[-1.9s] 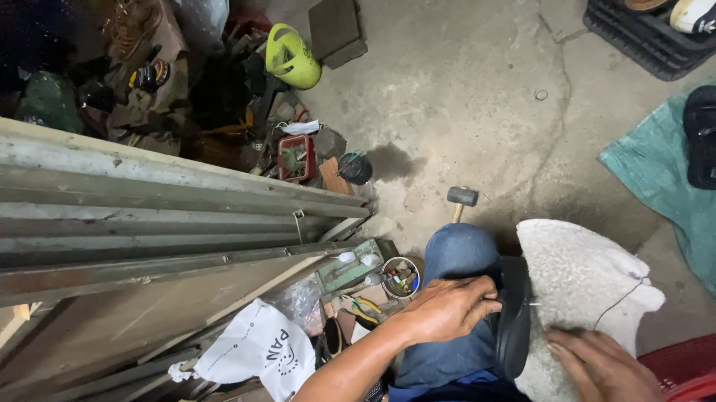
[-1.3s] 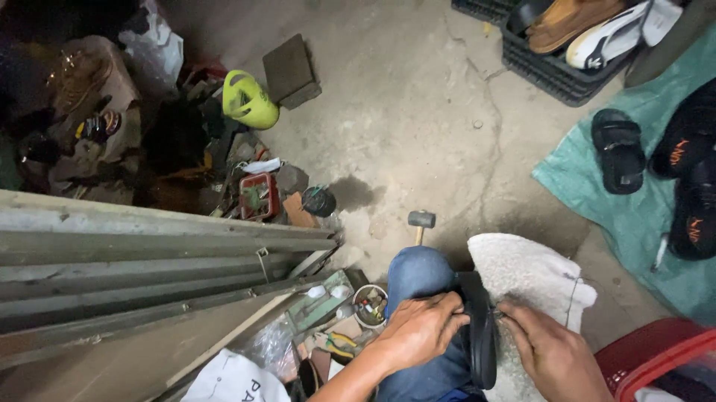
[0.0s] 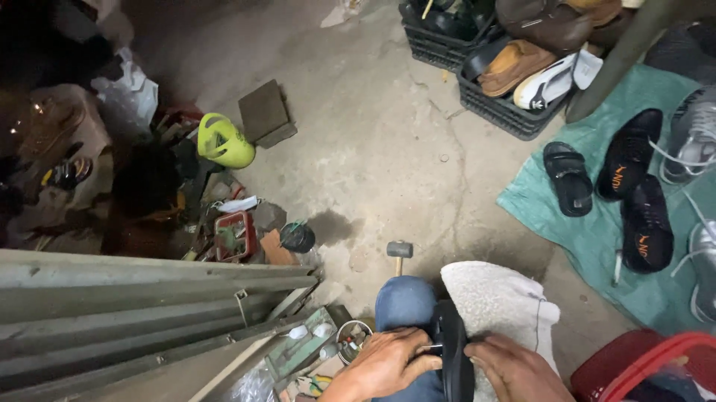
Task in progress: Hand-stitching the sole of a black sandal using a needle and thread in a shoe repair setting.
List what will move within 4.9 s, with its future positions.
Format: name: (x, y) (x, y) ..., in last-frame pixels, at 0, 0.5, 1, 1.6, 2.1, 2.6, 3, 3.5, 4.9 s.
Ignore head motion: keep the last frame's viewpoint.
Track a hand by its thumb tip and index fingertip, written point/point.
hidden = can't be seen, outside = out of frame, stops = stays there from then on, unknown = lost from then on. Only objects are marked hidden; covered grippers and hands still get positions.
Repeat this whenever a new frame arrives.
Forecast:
black sandal with shiny ornament: (452, 352) (445, 340) (446, 353) (446, 354) (443, 345) (446, 350) (453, 355) (463, 347) (477, 342)
stitching awl: (425, 348) (415, 351) (377, 372) (391, 364) (393, 368) (389, 368) (426, 382) outside (460, 372)
black thread: (537, 324) (538, 322) (525, 343) (502, 381) (519, 345) (519, 346) (519, 348) (523, 346) (545, 348)
left hand: (442, 361)/(415, 356) (432, 359)/(390, 363) (383, 380)/(352, 397) (400, 367)/(375, 383) (410, 371)/(390, 387) (419, 371)/(407, 352) (441, 387)/outside outside (475, 373)/(477, 369)
right hand: (478, 363)/(463, 353) (467, 361)/(454, 347) (489, 371)/(473, 359) outside (429, 372)/(432, 347) (429, 353)/(433, 353) (453, 388)/(453, 360) outside/(476, 378) outside

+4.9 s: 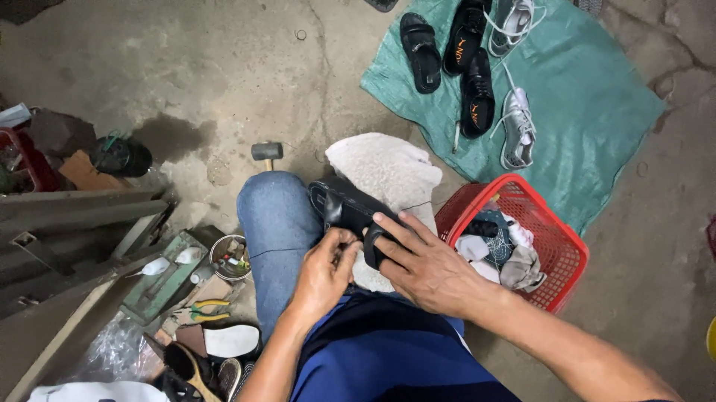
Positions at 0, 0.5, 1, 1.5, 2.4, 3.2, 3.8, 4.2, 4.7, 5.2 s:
black sandal with shiny ornament: (356, 216) (354, 215) (351, 208) (347, 219) (335, 229) (349, 230) (358, 214) (361, 207) stops
stitching awl: (342, 250) (333, 250) (329, 254) (282, 300) hidden (342, 282) (340, 268) (338, 256) (379, 222) (378, 221)
black thread: (414, 207) (415, 206) (424, 204) (392, 208) (377, 237) (425, 244) (315, 253) (258, 257) stops
left hand: (357, 246)/(358, 243) (351, 243)/(357, 242) (344, 245)/(356, 245) (306, 297)/(318, 283) (264, 285)/(238, 258) (347, 281)/(356, 256) (244, 286)/(235, 273) (329, 292)/(328, 256) (372, 251)/(378, 220) (372, 249)/(378, 218)
right hand: (380, 270)/(389, 268) (387, 267)/(394, 264) (381, 246)/(378, 245) (290, 372)/(300, 339) (376, 253)/(367, 252) (605, 267)/(620, 305) (391, 246)/(388, 241) (405, 232)/(396, 243) (407, 246)/(400, 242) (406, 245)/(400, 238)

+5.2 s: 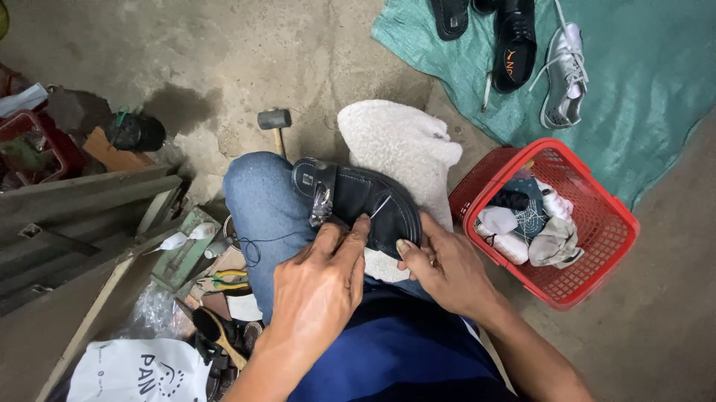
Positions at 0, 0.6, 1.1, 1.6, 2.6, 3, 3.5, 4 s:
black sandal with shiny ornament: (358, 201) (338, 215) (338, 213) (342, 214) (335, 227) stops
stitching awl: (367, 221) (320, 229) (329, 212) (324, 218) (296, 235) (301, 236) (307, 233) (301, 235)
black thread: (251, 248) (251, 248) (251, 248) (251, 248) (344, 203) (382, 185) (389, 185) (411, 189)
left hand: (360, 253)/(366, 218) (299, 256)/(315, 230) (314, 233)/(334, 212) (322, 227)/(336, 209) (303, 242)/(302, 239) (308, 240)/(300, 240) (310, 237)/(304, 239) (302, 239)/(302, 239)
right hand: (402, 245)/(398, 233) (338, 265)/(365, 219) (337, 271)/(364, 214) (339, 261)/(365, 212) (470, 191)/(483, 190) (375, 253)/(368, 251) (365, 247)/(359, 247) (375, 258)/(370, 248)

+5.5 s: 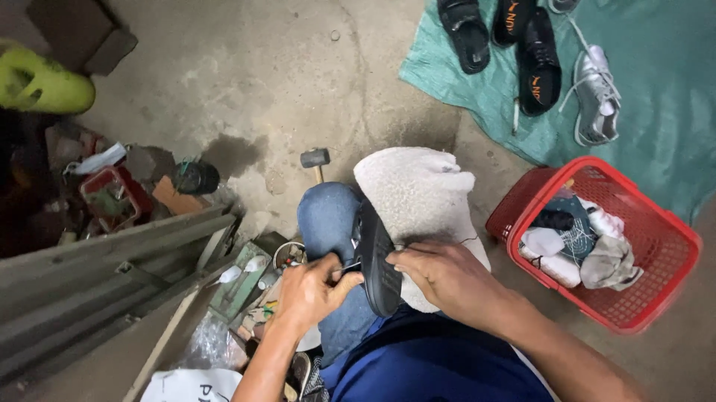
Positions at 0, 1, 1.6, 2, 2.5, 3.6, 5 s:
black sandal with shiny ornament: (376, 257) (364, 268) (382, 253) (387, 254) (392, 242) (390, 244) (386, 250)
stitching awl: (346, 268) (312, 300) (339, 303) (368, 274) (368, 252) (368, 270) (319, 293)
black thread: (461, 241) (336, 267) (448, 249) (457, 250) (462, 244) (466, 244) (435, 236)
left hand: (360, 280)/(332, 282) (332, 289)/(331, 284) (355, 295)/(352, 311) (371, 278)/(367, 272) (381, 252)/(382, 246) (389, 281)/(395, 279) (338, 286)/(325, 261)
right hand: (402, 268)/(386, 260) (412, 330)/(399, 314) (402, 306)/(429, 289) (405, 303)/(442, 301) (422, 286)/(454, 286) (415, 290)/(449, 289) (494, 223)/(508, 209)

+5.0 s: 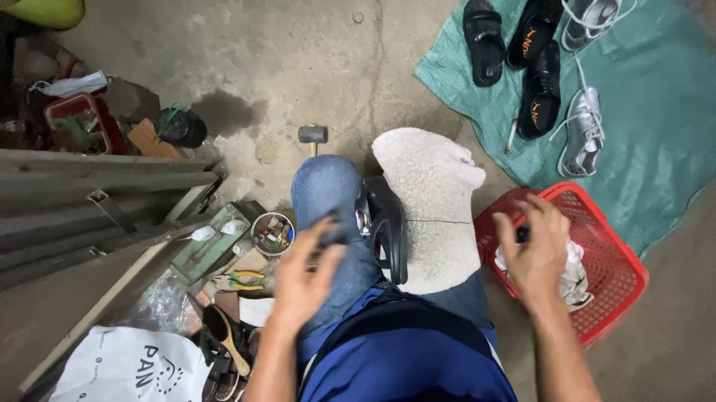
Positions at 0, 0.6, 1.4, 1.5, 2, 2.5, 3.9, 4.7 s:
black sandal with shiny ornament: (385, 229) (389, 224) (400, 217) (402, 217) (412, 220) (406, 189) (429, 204) (403, 198)
stitching awl: (318, 255) (366, 261) (382, 243) (383, 243) (389, 245) (381, 207) (411, 239) (399, 261)
black thread: (439, 221) (434, 248) (311, 254) stops
left hand: (338, 251)/(329, 224) (378, 259)/(391, 244) (399, 237)/(410, 223) (401, 238)/(411, 223) (404, 243)/(417, 230) (418, 220)/(417, 171) (432, 243)/(439, 198) (392, 279)/(394, 257)
right hand: (496, 219)/(510, 208) (467, 231)/(466, 255) (433, 266)/(433, 209) (434, 271)/(435, 212) (434, 252)/(442, 240) (442, 201)/(450, 154) (464, 225)/(470, 185) (482, 225)/(466, 238)

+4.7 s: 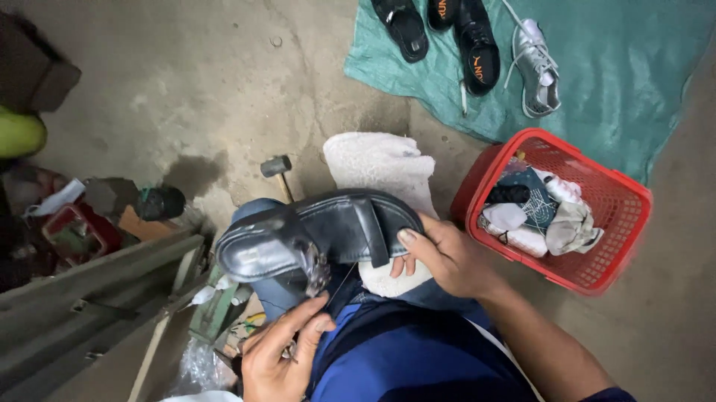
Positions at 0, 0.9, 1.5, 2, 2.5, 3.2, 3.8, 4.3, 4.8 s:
black sandal with shiny ornament: (319, 234) (352, 229) (346, 228) (346, 228) (331, 242) (332, 234) (326, 238) (302, 253) (323, 253)
stitching awl: (329, 298) (372, 249) (376, 239) (374, 237) (323, 262) (322, 239) (296, 258) (256, 264) (289, 261)
black thread: (280, 300) (280, 300) (280, 300) (280, 300) (280, 300) (280, 300) (280, 300) (417, 240) hidden
left hand: (325, 319)/(324, 297) (366, 283)/(369, 253) (370, 271)/(373, 240) (371, 268)/(372, 240) (307, 289)/(320, 263) (313, 258)/(330, 239) (300, 260)/(298, 253) (265, 259)/(269, 255) (295, 265)/(295, 264)
right hand: (402, 234)/(396, 249) (401, 233)/(408, 256) (402, 230)/(403, 254) (398, 235)/(402, 255) (345, 277)/(364, 240) (338, 283)/(359, 230) (324, 290)/(339, 237) (439, 194)/(421, 197) (344, 242)/(341, 236)

